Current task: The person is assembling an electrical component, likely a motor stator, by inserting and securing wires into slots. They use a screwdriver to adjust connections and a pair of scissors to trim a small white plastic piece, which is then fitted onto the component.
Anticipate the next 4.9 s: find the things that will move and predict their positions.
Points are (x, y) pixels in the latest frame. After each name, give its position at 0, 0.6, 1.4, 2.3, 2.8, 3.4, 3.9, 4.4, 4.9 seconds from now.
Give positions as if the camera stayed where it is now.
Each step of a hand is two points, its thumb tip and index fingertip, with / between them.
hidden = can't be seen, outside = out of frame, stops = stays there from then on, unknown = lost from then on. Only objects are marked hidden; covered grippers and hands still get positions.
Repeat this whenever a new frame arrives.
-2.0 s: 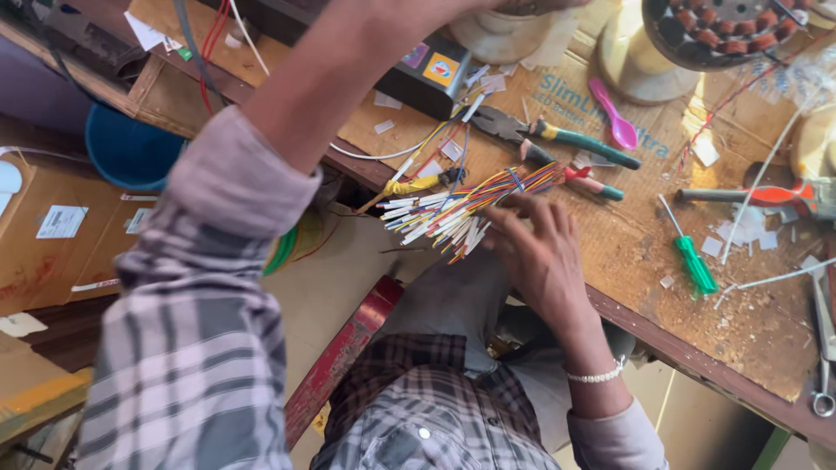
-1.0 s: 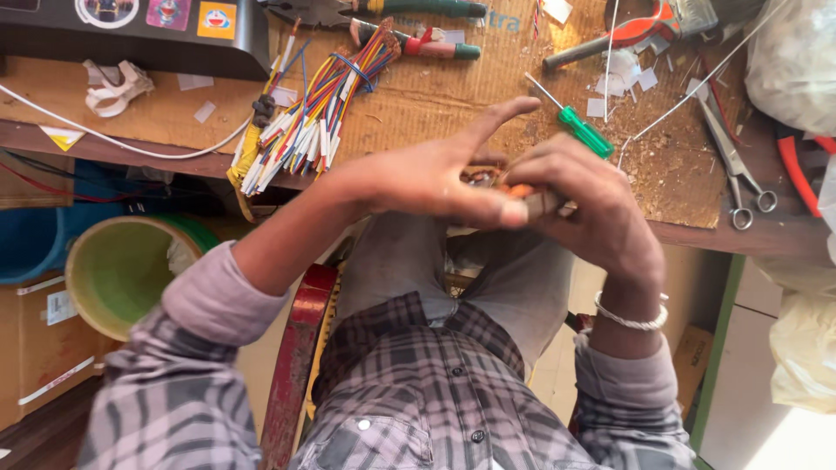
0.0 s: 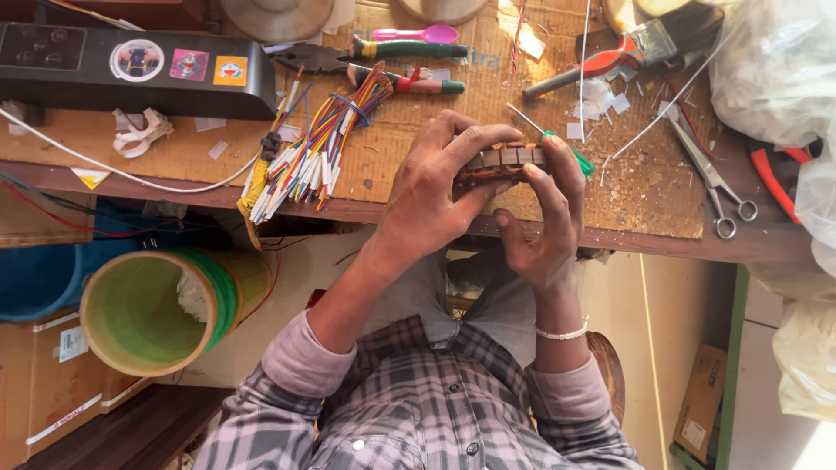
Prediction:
round motor stator with copper coils: (499, 162) (505, 170) (503, 176) (505, 169) (490, 151) (501, 144) (518, 165) (508, 161) (509, 163)
small white plastic insulation piece: (575, 131) (575, 131) (575, 131) (575, 131) (575, 131) (587, 138) (594, 124) (590, 126) (564, 210)
left hand: (505, 185)/(513, 129) (496, 188)/(514, 137) (507, 187)/(526, 145) (506, 186)/(511, 140) (489, 186)/(475, 101) (479, 170)/(493, 107) (482, 190)/(528, 145) (496, 192)/(514, 108) (504, 262)/(523, 223)
right hand: (498, 205)/(533, 164) (523, 196)/(549, 175) (536, 170)/(532, 183) (555, 176)/(555, 171) (586, 146)/(587, 123) (590, 134)/(597, 132) (589, 128)/(601, 125) (591, 131)/(598, 131) (586, 230)/(578, 224)

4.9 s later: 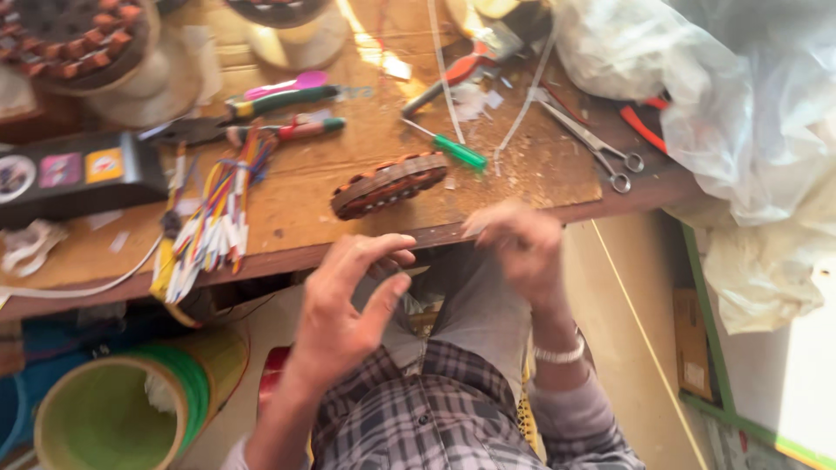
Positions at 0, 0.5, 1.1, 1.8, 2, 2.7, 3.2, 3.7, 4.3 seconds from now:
steel scissors: (590, 138) (590, 138) (639, 174) (469, 323) (470, 325) (464, 330) (463, 327) (532, 294) (465, 326)
small white plastic insulation piece: (466, 212) (462, 305) (453, 278) (450, 273) (450, 276) (445, 277) (436, 274) (442, 268) (444, 270)
left hand: (405, 277)/(404, 238) (450, 305)/(453, 295) (440, 279)/(446, 267) (445, 267)/(445, 261) (444, 268)/(445, 262) (441, 272)/(441, 266) (430, 267)/(433, 262) (436, 275)/(441, 254) (437, 267)/(439, 260)
right hand: (485, 224)/(476, 221) (630, 192)/(633, 189) (622, 226)/(643, 185) (470, 392)/(450, 358) (467, 394)/(449, 359) (465, 398)/(445, 363) (467, 394)/(457, 381) (467, 338)/(474, 293) (458, 394)/(440, 354)

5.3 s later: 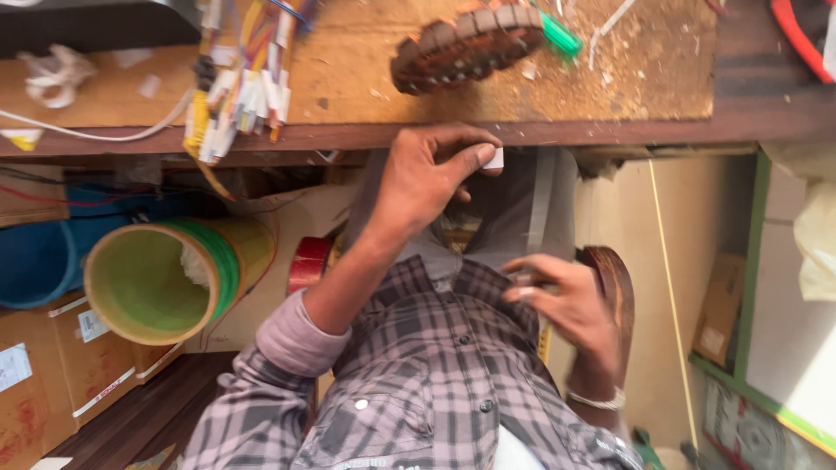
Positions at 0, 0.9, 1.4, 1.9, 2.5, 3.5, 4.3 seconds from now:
steel scissors: (534, 242) (734, 68) stops
small white plastic insulation piece: (494, 158) (496, 178) (503, 180) (494, 182) (497, 187) (479, 199) (464, 181)
left hand: (485, 154)/(495, 145) (491, 188)/(492, 181) (489, 182)/(494, 178) (483, 186)/(482, 176) (502, 189)/(500, 178) (469, 204)/(476, 195) (454, 185)/(447, 180)
right hand: (517, 291)/(512, 270) (507, 181)/(509, 161) (508, 190)/(514, 179) (497, 186)/(506, 175) (519, 189)/(517, 179) (481, 207)/(491, 200) (472, 176)/(479, 170)

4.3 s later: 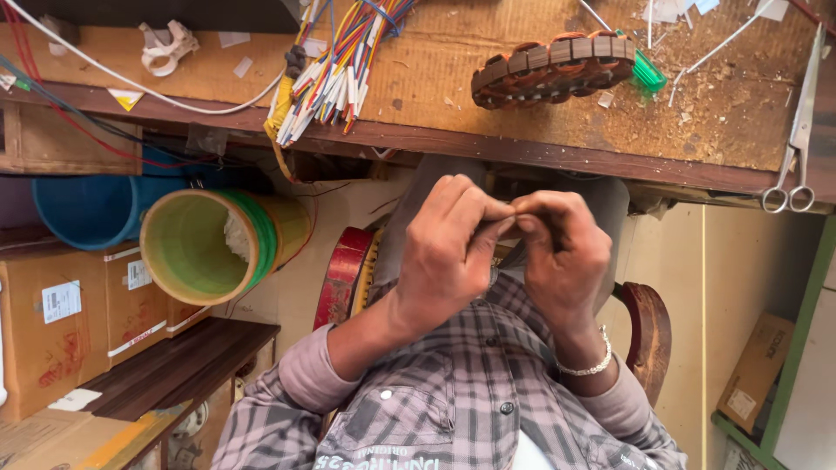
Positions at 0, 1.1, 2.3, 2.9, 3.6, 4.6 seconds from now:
small white plastic insulation piece: (513, 213) (592, 215) (595, 80) (585, 67) (569, 83) (579, 76)
left hand: (505, 216)/(500, 210) (550, 245)/(559, 202) (572, 88)/(601, 20) (570, 81)/(598, 26) (556, 98)/(571, 48) (573, 95)/(574, 46)
right hand: (520, 209)/(528, 204) (603, 208)/(614, 206) (611, 65)/(620, 65) (592, 76)/(604, 64) (579, 88)/(589, 73) (596, 83)/(592, 74)

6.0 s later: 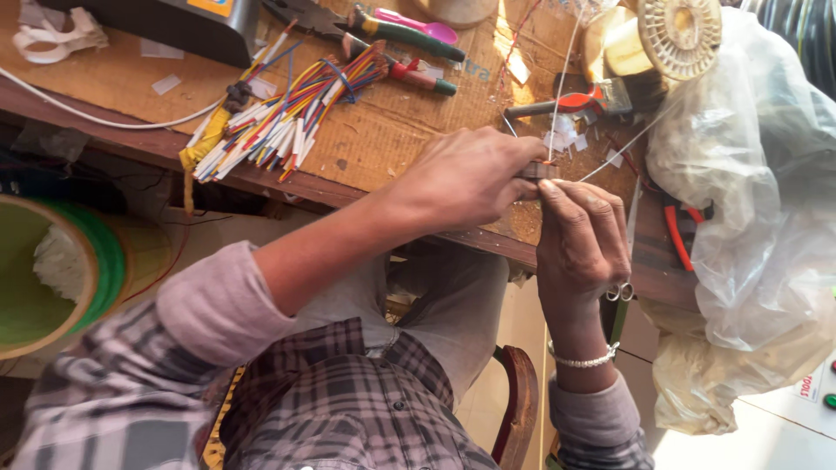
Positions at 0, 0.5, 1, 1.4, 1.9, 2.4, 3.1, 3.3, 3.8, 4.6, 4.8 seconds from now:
round motor stator with copper coils: (516, 170) (523, 171) (509, 193) (494, 193) (494, 197) (498, 196) (484, 157) (478, 145) (480, 144) (466, 149) (480, 155)
small white plastic insulation piece: (542, 181) (544, 181) (517, 205) (495, 205) (497, 213) (504, 212) hidden hidden hidden hidden hidden
left hand: (532, 190)/(530, 160) (538, 191)/(526, 162) (508, 224)/(527, 170) (495, 211)/(486, 162) (499, 215)/(486, 171) (502, 215)/(489, 175) (484, 176)/(504, 123) (481, 165)/(503, 91) (479, 166)/(507, 117) (478, 154)/(478, 124) (486, 151)/(486, 121)
right hand: (548, 191)/(548, 183) (550, 189)/(554, 183) (507, 204)/(544, 160) (487, 205)/(517, 169) (488, 214)/(521, 175) (499, 204)/(518, 182) (484, 188)/(540, 148) (464, 185)/(508, 148) (490, 189)/(508, 161) (478, 143)/(498, 146) (518, 173)/(530, 167)

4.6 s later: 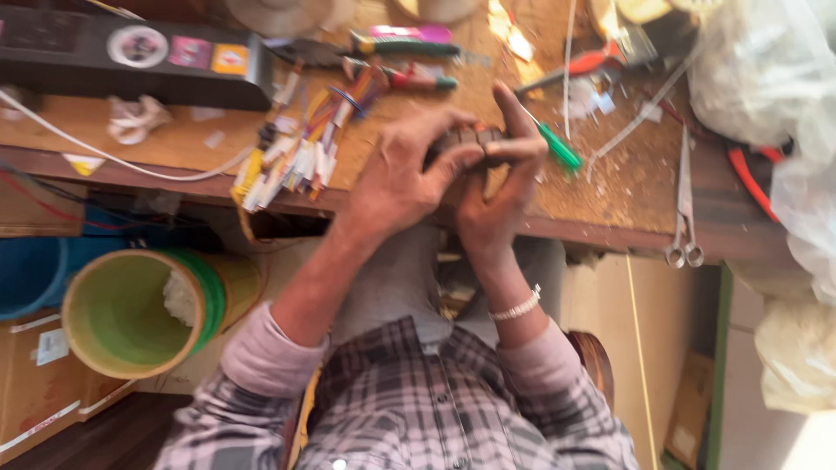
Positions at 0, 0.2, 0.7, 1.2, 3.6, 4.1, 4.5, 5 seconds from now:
round motor stator with copper coils: (464, 144) (479, 147) (470, 133) (479, 146) hidden (492, 138) (493, 141) (487, 145)
small white plastic insulation piece: hidden hidden hidden (601, 101) hidden (593, 129) (588, 128) (586, 130)
left hand: (475, 146)/(472, 117) (483, 142)/(479, 113) (476, 142)/(468, 72) (469, 156)/(493, 84) unknown
right hand: (475, 135)/(492, 135) (522, 156)/(530, 149) (585, 126)/(612, 118) (597, 111)/(608, 109) (630, 133)/(660, 141) (600, 126)/(604, 126) (597, 128)/(599, 130) (593, 131)/(597, 131)

